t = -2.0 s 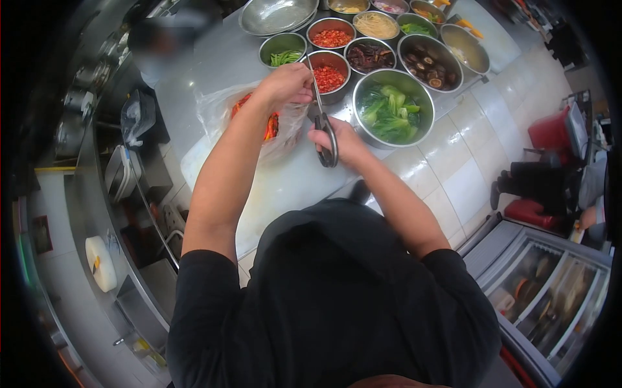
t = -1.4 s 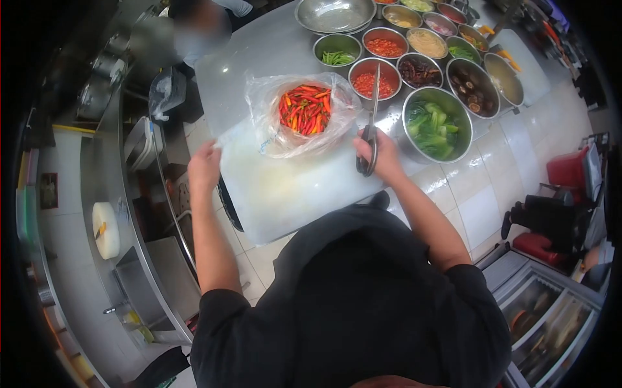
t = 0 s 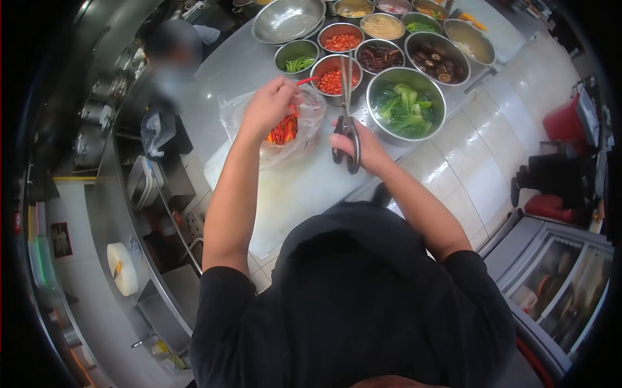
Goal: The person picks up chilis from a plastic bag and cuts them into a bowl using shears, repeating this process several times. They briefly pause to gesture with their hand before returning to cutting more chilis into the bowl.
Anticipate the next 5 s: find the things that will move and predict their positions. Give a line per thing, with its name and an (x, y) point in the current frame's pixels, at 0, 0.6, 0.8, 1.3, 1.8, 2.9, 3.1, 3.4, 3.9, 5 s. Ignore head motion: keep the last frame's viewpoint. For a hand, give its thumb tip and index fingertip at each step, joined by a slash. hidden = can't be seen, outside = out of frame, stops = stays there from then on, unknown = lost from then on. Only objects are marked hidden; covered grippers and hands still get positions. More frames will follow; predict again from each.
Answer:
kitchen shears: (347, 120) (343, 118) (343, 115) (342, 113) (339, 112) (340, 114) (341, 117) (340, 123) stops
red chili: (305, 81) (330, 76) (331, 77) (333, 77) (332, 77) hidden hidden hidden hidden hidden
left hand: (291, 87)/(297, 93) (320, 74)/(327, 78) (321, 74)/(330, 78) (325, 76)/(330, 79) (325, 79)/(327, 82) (329, 79)/(329, 83) (326, 77)/(325, 81) (206, 133)/(209, 132) (243, 140)/(242, 134) (257, 132)/(256, 129)
right hand: (332, 137)/(334, 126) (333, 136)/(333, 128) (334, 131)/(331, 127) (332, 130)/(330, 128) (331, 130)/(329, 133) (332, 129)/(330, 133) (330, 134)/(333, 136) stops

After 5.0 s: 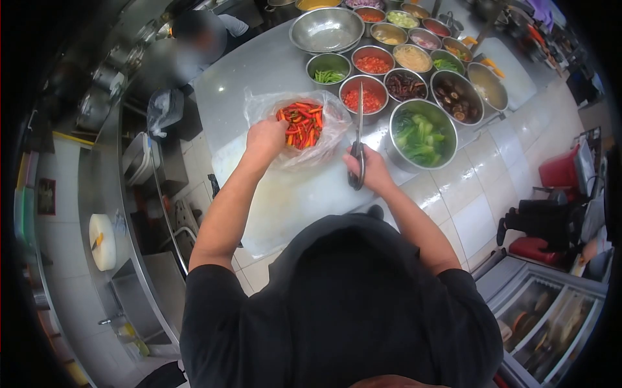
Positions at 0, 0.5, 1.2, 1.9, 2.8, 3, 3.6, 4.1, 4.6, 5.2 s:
kitchen shears: (359, 142) (369, 135) (365, 134) (368, 130) (366, 132) (367, 131) (368, 132) (369, 136) (365, 137) (358, 143)
red chili: hidden (331, 90) (361, 94) (366, 97) (364, 94) (365, 96) hidden hidden hidden hidden
left hand: (280, 131)/(279, 129) (318, 96)/(319, 103) (353, 94)/(357, 97) (359, 96)/(362, 99) (358, 95)/(361, 99) (359, 95)/(361, 101) (361, 97)/(362, 99) (362, 98)/(362, 101) (298, 99)/(296, 100) (262, 143)/(258, 135)
right hand: (345, 158)/(349, 153) (353, 148)/(353, 143) (353, 145)/(351, 149) (358, 141)/(352, 146) (355, 145)/(354, 146) (358, 143)/(354, 144) (358, 145)/(355, 147) (358, 147)/(359, 151) (351, 151)/(355, 151) (345, 158)/(353, 153)

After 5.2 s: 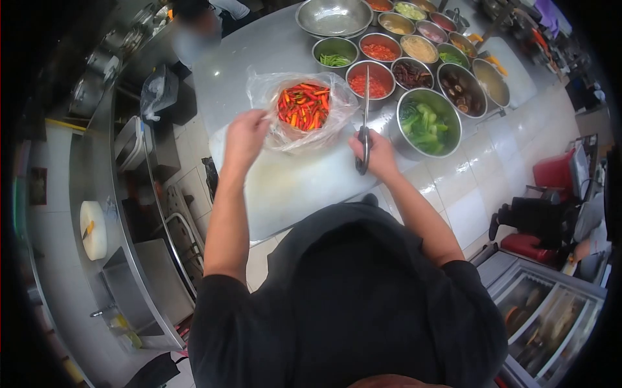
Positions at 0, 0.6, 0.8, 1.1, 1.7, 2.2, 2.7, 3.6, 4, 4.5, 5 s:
kitchen shears: (364, 127) (364, 129) (363, 128) (366, 128) (377, 117) (377, 119) (374, 119) (373, 116) (375, 120) (368, 123) (370, 126)
left hand: (266, 122)/(261, 114) (290, 97)/(293, 94) (292, 96)/(293, 97) (291, 96)/(289, 96) (360, 75)/(362, 80) (362, 77)/(366, 81) (367, 81)/(370, 84) (368, 82)/(368, 85) (371, 81)/(370, 84) (198, 144)/(193, 140) (302, 102)/(299, 99)
right hand: (351, 142)/(358, 137) (352, 144)/(358, 140) (352, 145)/(357, 139) (354, 144)/(359, 140) (371, 128)/(359, 123) (367, 130)/(361, 132) (365, 130)/(357, 129) (364, 128)/(359, 136) (364, 130)/(363, 135) (354, 137)/(356, 135) (355, 140)/(357, 138)

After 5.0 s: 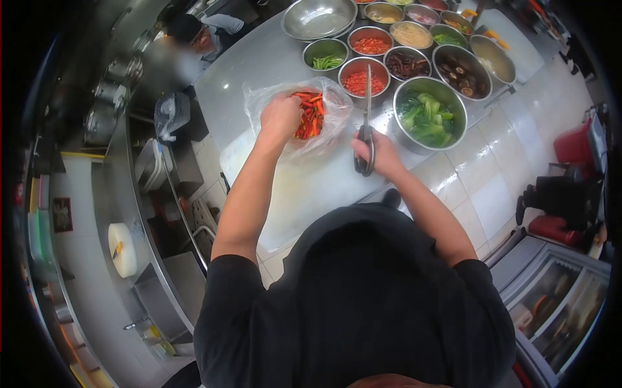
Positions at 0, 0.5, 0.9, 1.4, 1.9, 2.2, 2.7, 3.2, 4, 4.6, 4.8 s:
red chili: hidden hidden (345, 78) (356, 80) (361, 80) (363, 81) (364, 83) hidden hidden hidden hidden
left hand: (298, 111)/(294, 109) (290, 109)/(289, 112) (333, 78)/(338, 81) (348, 78)/(350, 82) (356, 78)/(358, 82) (358, 81)/(361, 84) (358, 82)/(361, 85) (361, 81)/(362, 84) (359, 80)/(360, 84) (225, 161)/(219, 155) (278, 125)/(274, 119)

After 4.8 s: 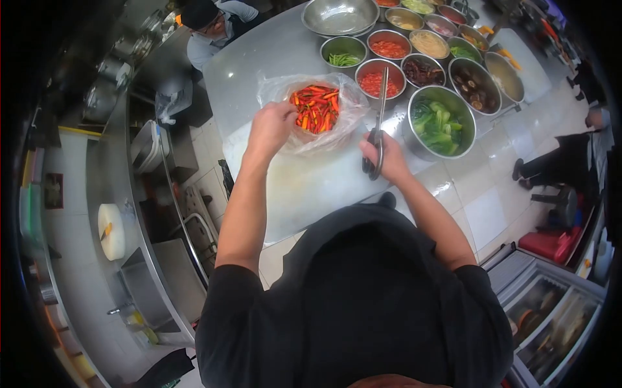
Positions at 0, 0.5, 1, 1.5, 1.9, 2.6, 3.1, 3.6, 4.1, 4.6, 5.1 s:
kitchen shears: (377, 130) (380, 129) (380, 128) (382, 127) (384, 126) stops
red chili: hidden hidden hidden hidden (323, 81) (381, 84) (381, 79) (383, 79) hidden hidden hidden
left hand: (293, 116)/(288, 109) (295, 99)/(295, 100) (293, 99)/(292, 98) (301, 100)/(298, 100) (312, 84)/(312, 87) (377, 80)/(378, 85) (377, 77)/(378, 82) (379, 78)/(380, 83) (378, 80)/(379, 84) stops
right hand: (361, 145)/(367, 140) (364, 146)/(368, 141) (367, 144)/(370, 140) (368, 143)/(370, 142) (368, 145)/(370, 136) (375, 137)/(372, 138) stops

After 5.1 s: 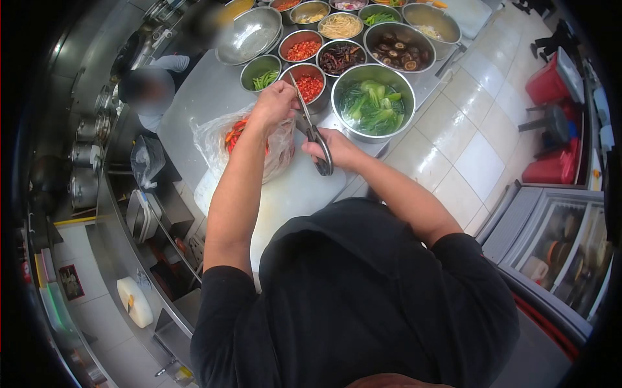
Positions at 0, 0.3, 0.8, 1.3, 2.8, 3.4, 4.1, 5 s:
kitchen shears: (311, 127) (308, 132) (309, 136) (311, 140) (317, 132) (305, 125) stops
red chili: hidden hidden hidden hidden (234, 136) (283, 89) (290, 89) (288, 90)
left hand: (295, 90)/(298, 94) (279, 96)/(279, 99) (190, 206)/(184, 201) (237, 147)/(238, 146) (223, 137)/(229, 138) (270, 94)/(276, 93) (280, 93)/(286, 95) (284, 93)/(289, 97)
right hand: (302, 146)/(307, 147) (301, 154)/(308, 150) (299, 158)/(307, 149) (302, 163)/(308, 152) (304, 154)/(310, 147) (298, 147)/(297, 140) (301, 144)/(300, 140) (301, 147)/(305, 146)

